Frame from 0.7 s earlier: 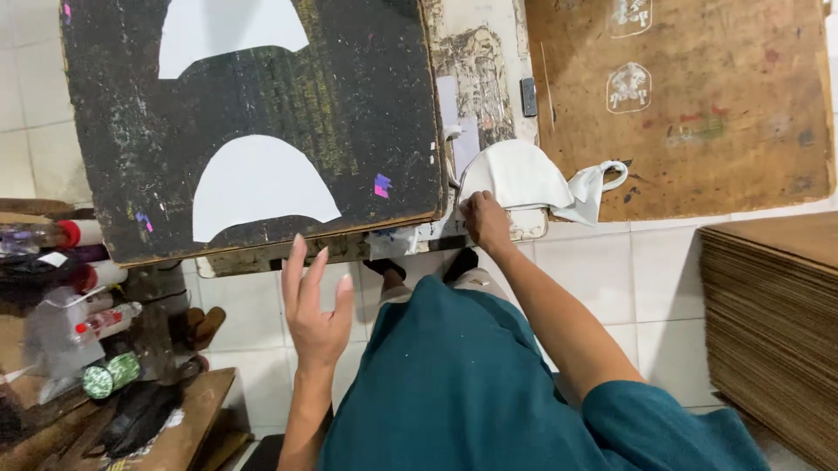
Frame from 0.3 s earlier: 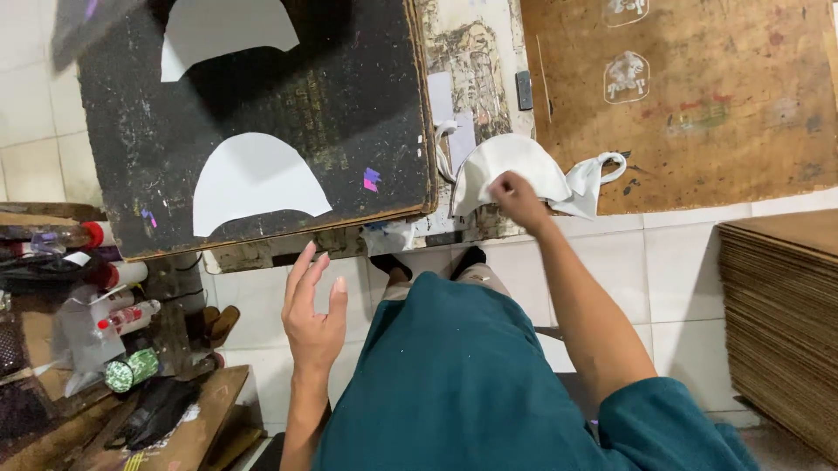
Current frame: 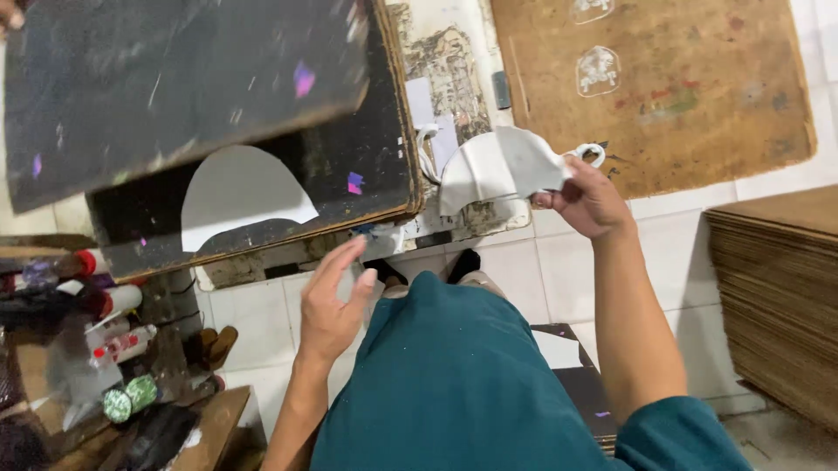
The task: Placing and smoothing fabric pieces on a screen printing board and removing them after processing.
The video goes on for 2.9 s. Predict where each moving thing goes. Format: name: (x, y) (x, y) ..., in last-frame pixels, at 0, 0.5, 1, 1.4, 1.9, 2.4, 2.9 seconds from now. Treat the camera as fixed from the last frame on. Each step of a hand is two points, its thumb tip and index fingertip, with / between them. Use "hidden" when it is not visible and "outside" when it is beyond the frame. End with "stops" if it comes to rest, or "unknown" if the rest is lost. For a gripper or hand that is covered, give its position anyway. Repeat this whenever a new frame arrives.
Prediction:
white curved fabric piece: (501, 166) (526, 269) (378, 255) (283, 218) (93, 184) (59, 258) (79, 275)
black printing board: (183, 79) (183, 79) (183, 79) (183, 79) (183, 79) (227, 133) (224, 138)
left hand: (374, 274)/(366, 247) (480, 262)/(470, 272) (334, 259)/(338, 250) (230, 247)/(238, 242) (59, 201)/(69, 194) (40, 265)/(44, 254) (56, 288)/(72, 277)
right hand: (564, 173)/(556, 172) (600, 245)/(555, 230) (438, 220)/(436, 210) (341, 188)/(345, 183) (235, 165)/(241, 146) (255, 235)/(262, 159) (252, 236)/(254, 171)

